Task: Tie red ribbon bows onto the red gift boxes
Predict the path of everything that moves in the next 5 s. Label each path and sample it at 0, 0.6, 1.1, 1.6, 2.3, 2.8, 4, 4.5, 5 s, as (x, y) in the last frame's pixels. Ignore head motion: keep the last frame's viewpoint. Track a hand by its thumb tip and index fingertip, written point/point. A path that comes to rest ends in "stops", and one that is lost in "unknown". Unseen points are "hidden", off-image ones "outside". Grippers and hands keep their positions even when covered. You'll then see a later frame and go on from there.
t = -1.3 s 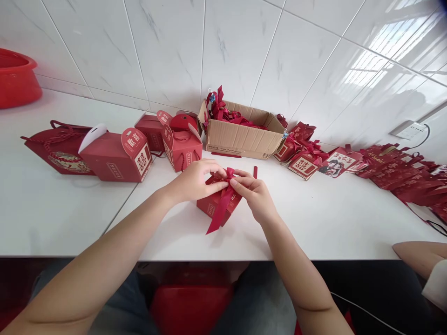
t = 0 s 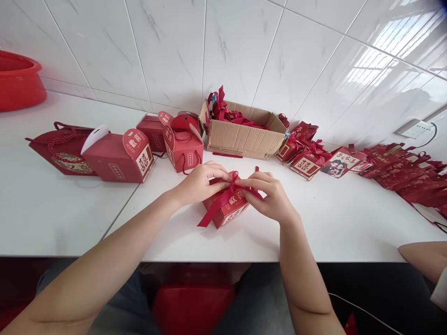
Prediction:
left hand: (229, 183)/(231, 186) (227, 182)/(231, 186) (222, 181)/(224, 185) (219, 179)/(218, 184) (221, 186)/(223, 178) (224, 182)/(220, 182) (226, 181)/(230, 177) (235, 187)/(233, 188) (233, 188)/(233, 188)
right hand: (245, 189)/(235, 185) (242, 186)/(235, 169) (243, 188)/(231, 184) (247, 192)/(227, 190) (246, 192)/(227, 191) (247, 192)/(227, 191) (246, 193)/(225, 198) (244, 193)/(226, 199) (246, 192)/(234, 194)

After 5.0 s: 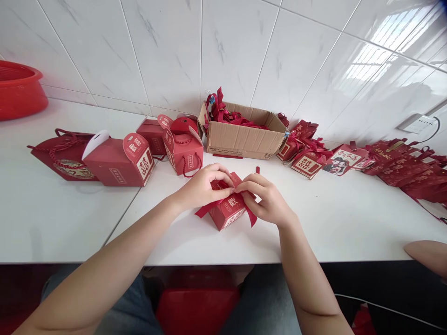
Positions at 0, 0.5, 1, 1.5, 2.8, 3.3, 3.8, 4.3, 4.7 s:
left hand: (234, 190)/(234, 189) (232, 192)/(233, 191) (232, 184)/(230, 174) (230, 179)/(227, 181) (229, 174)/(225, 175) (227, 182)/(232, 178) (227, 183)/(234, 184) (230, 177)/(226, 177) (227, 173)/(220, 178)
right hand: (247, 193)/(235, 195) (248, 191)/(231, 191) (249, 192)/(230, 190) (248, 194)/(229, 191) (250, 186)/(236, 174) (249, 187)/(235, 176) (246, 185)/(236, 177) (246, 187)/(230, 183) (246, 187)/(230, 185)

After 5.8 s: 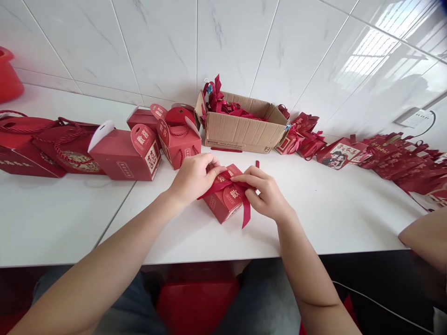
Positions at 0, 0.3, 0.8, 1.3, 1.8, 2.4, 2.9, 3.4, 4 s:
left hand: (225, 167)/(218, 172) (222, 159)/(218, 170) (226, 171)/(221, 174) (225, 173)/(228, 172) (219, 169)/(221, 170) (218, 168)/(220, 169) (216, 169)/(219, 169) (214, 170)/(214, 164) (214, 169)/(214, 165)
right hand: (252, 189)/(231, 183) (252, 188)/(236, 178) (248, 187)/(234, 177) (248, 183)/(236, 172) (247, 182)/(231, 180) (248, 184)/(231, 179) (247, 184)/(231, 178) (245, 185)/(227, 181) (245, 186)/(224, 183)

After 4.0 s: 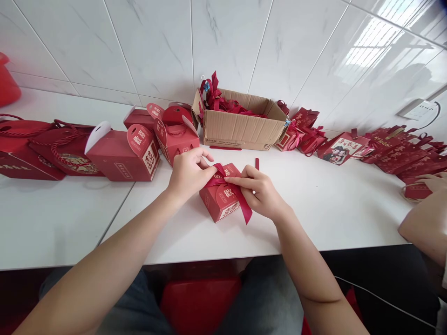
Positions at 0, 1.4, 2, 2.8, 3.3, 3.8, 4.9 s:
red satin ribbon: (222, 179) (225, 181) (231, 181) (235, 182) (233, 183) (226, 182) (225, 182)
left hand: (212, 168)/(212, 164) (206, 153)/(212, 153) (229, 172)/(227, 173) (232, 183)/(228, 183) (231, 183)/(227, 183) (209, 151)/(214, 154) (205, 173)/(196, 180)
right hand: (244, 185)/(222, 181) (255, 178)/(244, 159) (238, 184)/(246, 183) (244, 171)/(245, 175) (243, 171)/(245, 175) (257, 161)/(246, 159) (243, 213)/(227, 183)

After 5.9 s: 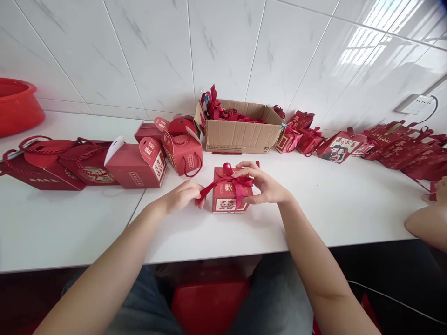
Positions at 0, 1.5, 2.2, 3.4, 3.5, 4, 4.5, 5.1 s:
red gift box with rounded flaps: (231, 192) (316, 159) stops
red satin ribbon: (228, 180) (325, 152) stops
red satin ribbon: hidden hidden hidden hidden hidden hidden (282, 165) (295, 179)
left hand: (200, 196)/(199, 210) (214, 188)/(201, 197) (213, 182)/(200, 194) (212, 181)/(202, 195) (212, 181)/(201, 195) (213, 180)/(202, 194) (191, 168)/(191, 159) (184, 145)/(180, 132)
right hand: (244, 203)/(233, 178) (267, 156)/(268, 146) unknown

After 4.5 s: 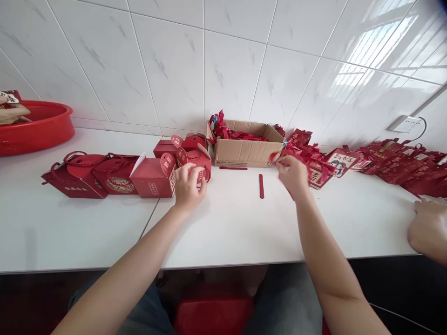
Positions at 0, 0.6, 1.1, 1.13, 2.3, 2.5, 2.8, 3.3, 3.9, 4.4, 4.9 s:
red gift box with cord handle: (195, 166) (195, 165) (216, 186) (217, 189) (228, 197) (229, 199) (230, 202) (231, 204) (231, 204) (231, 207) (232, 210)
red satin ribbon: (285, 179) (298, 192) (301, 192) (300, 193) (292, 193) (291, 192) (289, 192) (286, 192) (285, 191) stops
left hand: (204, 180)/(203, 172) (198, 159)/(195, 148) (211, 178)/(211, 178) (212, 179)/(211, 180) (229, 187)/(219, 168) (229, 185)/(222, 176) (228, 185)/(224, 178) (230, 188)/(227, 181) (231, 189)/(228, 181) (232, 191)/(231, 183) (235, 195)/(234, 186)
right hand: (276, 162)/(275, 162) (266, 173)/(264, 173) (268, 173)/(268, 173) (268, 173)/(268, 173) (261, 180)/(260, 178) (259, 186)/(259, 183) (256, 186)/(260, 183) (249, 191)/(256, 188) (247, 193)/(252, 189) (247, 196)/(245, 191) (251, 202)/(251, 198)

